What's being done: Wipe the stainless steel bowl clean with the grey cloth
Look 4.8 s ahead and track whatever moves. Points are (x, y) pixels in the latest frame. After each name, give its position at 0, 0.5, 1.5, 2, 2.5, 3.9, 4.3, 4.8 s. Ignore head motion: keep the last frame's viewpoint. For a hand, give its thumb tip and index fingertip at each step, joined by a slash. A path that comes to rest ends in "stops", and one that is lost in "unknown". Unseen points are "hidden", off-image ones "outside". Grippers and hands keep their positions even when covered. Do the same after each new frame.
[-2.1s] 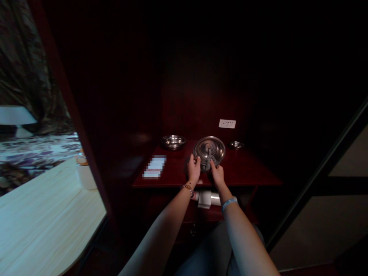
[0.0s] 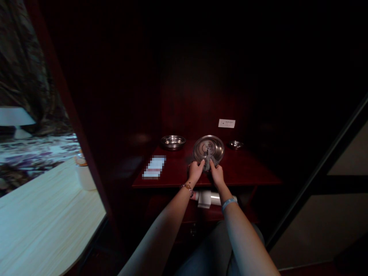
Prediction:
right hand: (210, 161)/(207, 166) (210, 161)/(207, 166) (212, 160)/(208, 163) (213, 160)/(209, 164) (211, 160)/(208, 164) (217, 160)/(215, 161) (213, 160)/(210, 164) (212, 160)/(209, 164)

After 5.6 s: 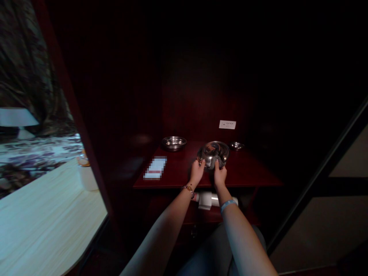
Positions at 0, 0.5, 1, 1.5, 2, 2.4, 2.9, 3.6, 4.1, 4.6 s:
large stainless steel bowl: (213, 154) (207, 153) stops
grey cloth: (216, 163) (212, 163) (208, 164) stops
right hand: (217, 161)/(216, 161) (212, 162)/(211, 163) (209, 163)/(209, 164) stops

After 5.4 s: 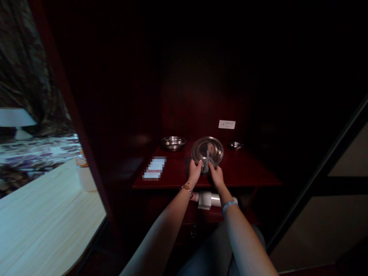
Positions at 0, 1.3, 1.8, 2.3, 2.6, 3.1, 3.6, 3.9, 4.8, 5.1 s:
grey cloth: (208, 164) (209, 164) (213, 163) (215, 163) (213, 163) stops
right hand: (209, 163)/(208, 163) (210, 163)/(208, 163) (213, 162)/(213, 162) stops

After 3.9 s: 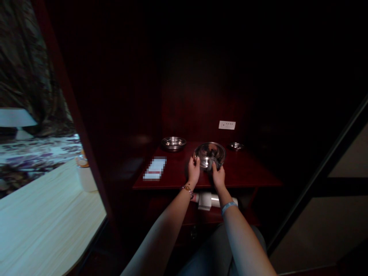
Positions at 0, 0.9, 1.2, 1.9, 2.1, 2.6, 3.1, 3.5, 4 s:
left hand: (199, 158)/(199, 157) (208, 164)/(206, 159) (206, 162)/(204, 161) (200, 159)/(199, 159) (206, 161)/(202, 161) (207, 163)/(206, 164) (199, 158)/(199, 164) (205, 161)/(202, 164) (205, 161)/(204, 164)

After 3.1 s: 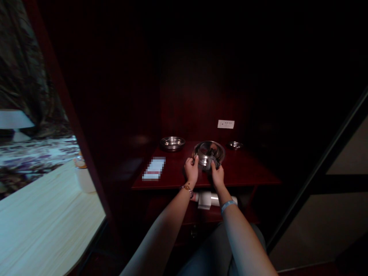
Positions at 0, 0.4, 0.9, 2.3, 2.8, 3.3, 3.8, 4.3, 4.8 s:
left hand: (198, 158)/(198, 164) (204, 160)/(202, 163) (204, 160)/(203, 163) (204, 160)/(202, 163) (203, 159)/(202, 164) (207, 162)/(204, 164) (202, 158)/(201, 165) (208, 162)/(206, 164) (202, 158)/(200, 164)

